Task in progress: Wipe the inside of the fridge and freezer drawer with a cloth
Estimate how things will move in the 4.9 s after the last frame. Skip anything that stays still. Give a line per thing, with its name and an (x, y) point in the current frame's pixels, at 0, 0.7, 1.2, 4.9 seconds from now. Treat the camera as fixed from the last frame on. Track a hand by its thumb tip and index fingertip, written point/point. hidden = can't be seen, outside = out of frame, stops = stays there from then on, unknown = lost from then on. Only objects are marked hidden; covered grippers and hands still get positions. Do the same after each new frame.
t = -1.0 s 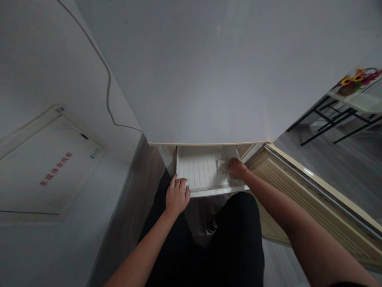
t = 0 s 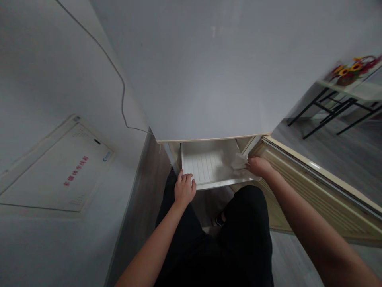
white cleaning cloth: (217, 162) (196, 187) (207, 187) (169, 186)
left hand: (193, 181)/(194, 176) (168, 182)/(172, 178) (186, 183)/(184, 177) (156, 184)/(168, 181)

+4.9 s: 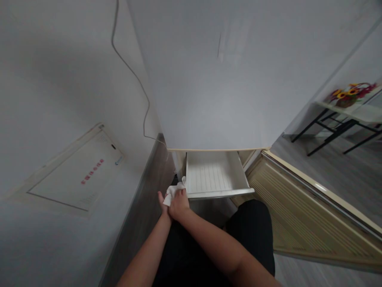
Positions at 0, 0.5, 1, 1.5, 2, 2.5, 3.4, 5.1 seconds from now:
white cleaning cloth: (173, 192) (178, 188) (207, 208) (226, 207) (226, 205) (227, 198) (227, 170) (226, 194)
white plastic freezer drawer: (215, 174) (215, 174) (215, 174) (215, 174) (216, 174) (216, 171) (212, 159) (213, 159)
left hand: (161, 189)/(172, 187) (163, 189)/(174, 185) (165, 190)/(177, 187) (184, 201)/(187, 200) (196, 199)/(199, 199) (201, 189)/(203, 188) (208, 160)/(208, 160) (235, 207)/(240, 206)
right hand: (170, 206)/(172, 197) (170, 206)/(169, 201) (222, 201)/(216, 202) (233, 202)/(230, 198) (236, 200)/(231, 197) (234, 194)/(230, 190) (232, 169)/(226, 166) unknown

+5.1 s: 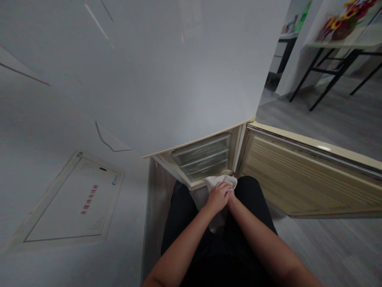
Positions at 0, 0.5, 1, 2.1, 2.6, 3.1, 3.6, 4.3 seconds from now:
white cleaning cloth: (220, 183) (223, 179) (234, 178) (232, 179) (239, 179) (209, 175) (197, 177) (214, 167)
white plastic freezer drawer: (205, 163) (205, 163) (205, 161) (211, 172) (209, 175) (207, 174) (213, 172) (211, 174)
left hand: (232, 192)/(237, 190) (242, 192)/(244, 187) (203, 161)/(204, 160) (214, 187)/(217, 190) (210, 190)/(213, 193) (214, 196)/(212, 192) (210, 206)/(204, 194) (209, 206)/(203, 196)

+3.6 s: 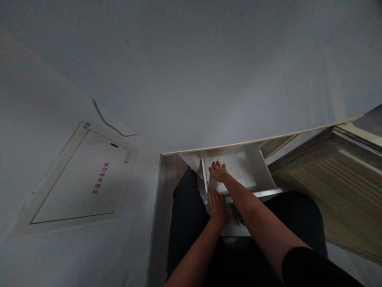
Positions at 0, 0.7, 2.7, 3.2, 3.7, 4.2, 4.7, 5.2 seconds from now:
white cleaning cloth: (216, 171) (236, 163) (213, 189) (228, 189) (244, 190) (261, 190) (251, 187) (220, 186)
left hand: (230, 212)/(224, 196) (229, 211)/(222, 197) (226, 210)/(217, 197) (227, 203)/(210, 185) (222, 206)/(204, 183) stops
right hand: (213, 177)/(209, 169) (236, 170)/(239, 157) (210, 193)/(209, 197) unknown

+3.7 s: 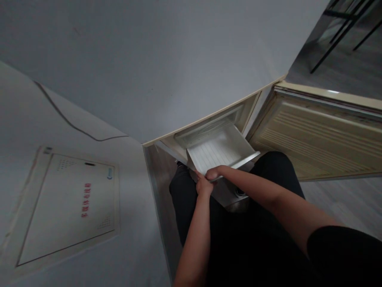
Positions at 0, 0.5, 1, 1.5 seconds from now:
white cleaning cloth: (229, 163) (243, 158) (235, 160) (210, 168)
right hand: (204, 182)/(207, 182) (243, 159)/(243, 160) (234, 161)/(235, 160) (207, 180)/(206, 179)

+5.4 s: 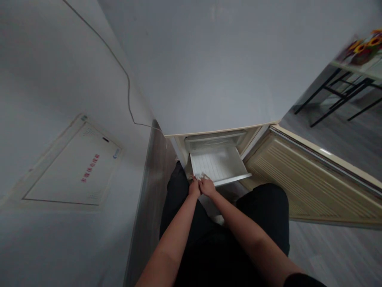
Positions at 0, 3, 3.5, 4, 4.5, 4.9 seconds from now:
white cleaning cloth: (201, 177) (202, 181) (241, 172) (207, 180) (244, 170) (241, 180)
right hand: (199, 182)/(200, 182) (205, 192)/(203, 185) (239, 178)/(242, 173) (211, 190)/(209, 180) (252, 176)/(248, 174) (256, 182)/(252, 181)

